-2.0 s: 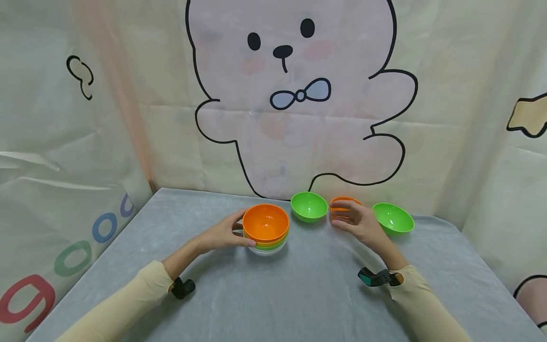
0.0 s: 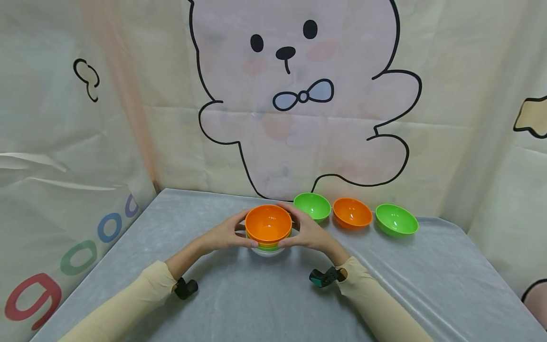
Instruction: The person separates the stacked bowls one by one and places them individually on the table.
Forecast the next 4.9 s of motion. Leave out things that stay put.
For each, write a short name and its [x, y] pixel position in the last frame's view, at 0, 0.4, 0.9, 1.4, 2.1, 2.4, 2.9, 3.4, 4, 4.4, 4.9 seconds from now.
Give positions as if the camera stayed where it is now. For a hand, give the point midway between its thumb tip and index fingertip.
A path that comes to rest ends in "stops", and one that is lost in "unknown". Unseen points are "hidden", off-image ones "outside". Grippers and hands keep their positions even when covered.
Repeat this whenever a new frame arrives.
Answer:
orange plastic bowl: [268, 224] [269, 225] [269, 221] [275, 213] [292, 205] [300, 207] [311, 213] [324, 224] [344, 230] [367, 232] [393, 237]
right hand: [279, 223] [276, 223] [277, 220] [284, 212] [301, 204] [308, 207] [321, 213] [333, 223] [355, 230] [379, 233] [406, 239]

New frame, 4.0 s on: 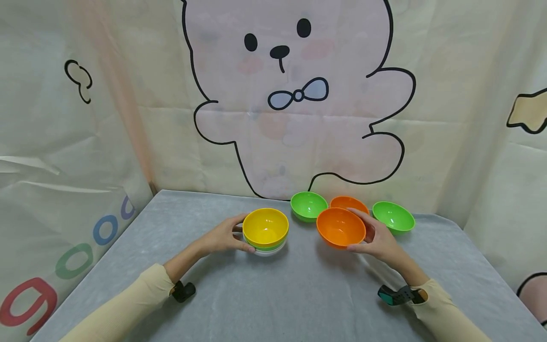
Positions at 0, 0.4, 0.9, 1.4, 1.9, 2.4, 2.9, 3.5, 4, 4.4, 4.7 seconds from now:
orange plastic bowl: [340, 228] [363, 230] [390, 235] [418, 238] [444, 240] [449, 236] [446, 229] stops
right hand: [351, 228] [375, 231] [402, 237] [431, 239] [458, 240] [464, 237] [457, 231] [453, 230] unknown

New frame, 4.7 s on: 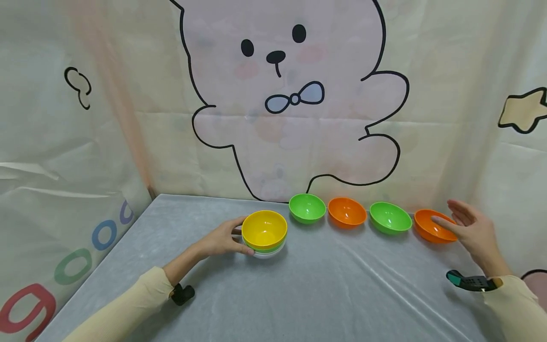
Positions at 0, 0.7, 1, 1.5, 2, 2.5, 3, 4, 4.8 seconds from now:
yellow plastic bowl: [264, 231] [264, 231] [264, 231] [264, 231] [264, 231] [264, 231] [264, 231] [264, 230] [270, 218]
right hand: [449, 210] [398, 205] [377, 205] [353, 211] [327, 224] [303, 226] [279, 226] [273, 227] [278, 216]

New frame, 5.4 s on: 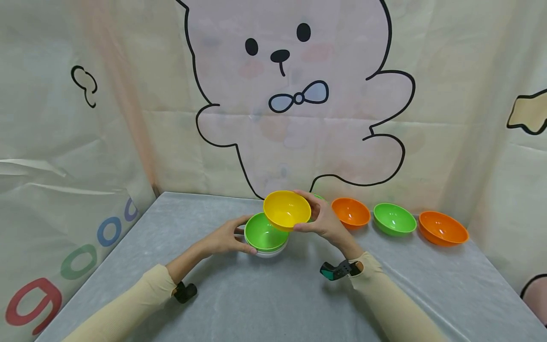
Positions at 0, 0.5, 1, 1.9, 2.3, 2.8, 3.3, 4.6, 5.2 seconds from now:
yellow plastic bowl: [286, 211] [306, 214] [324, 220] [361, 232] [383, 237] [415, 247] [448, 259] [465, 268] [464, 269]
right hand: [295, 208] [315, 211] [334, 219] [373, 230] [396, 237] [428, 246] [461, 258] [483, 265] [490, 250]

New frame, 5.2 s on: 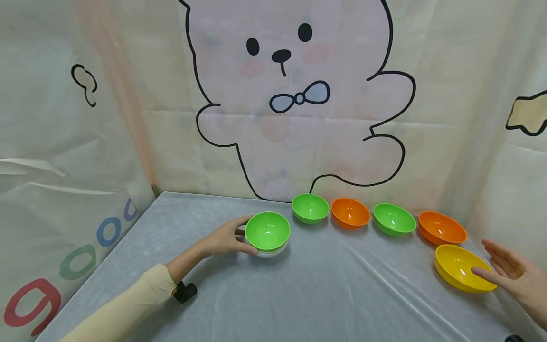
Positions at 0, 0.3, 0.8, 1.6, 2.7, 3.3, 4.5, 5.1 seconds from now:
right hand: [489, 249] [481, 240] [440, 236] [365, 223] [302, 227] [287, 229] [275, 231] [278, 226]

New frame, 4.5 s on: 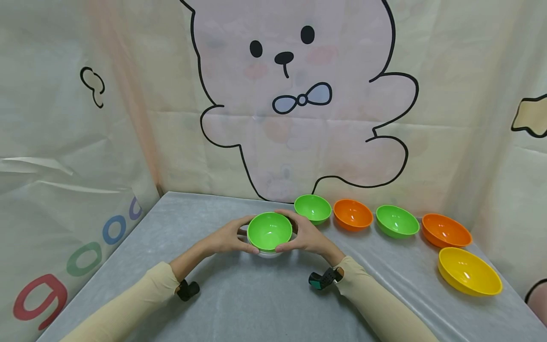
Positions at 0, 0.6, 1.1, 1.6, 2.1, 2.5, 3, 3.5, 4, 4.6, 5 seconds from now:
green plastic bowl: [269, 232] [271, 229] [280, 218] [293, 219] [307, 222] [321, 228] [340, 234] [363, 242] [386, 250] [400, 255] [403, 256]
right hand: [277, 231] [279, 226] [287, 218] [301, 218] [315, 222] [330, 226] [350, 233] [374, 241] [397, 249] [413, 253] [416, 254]

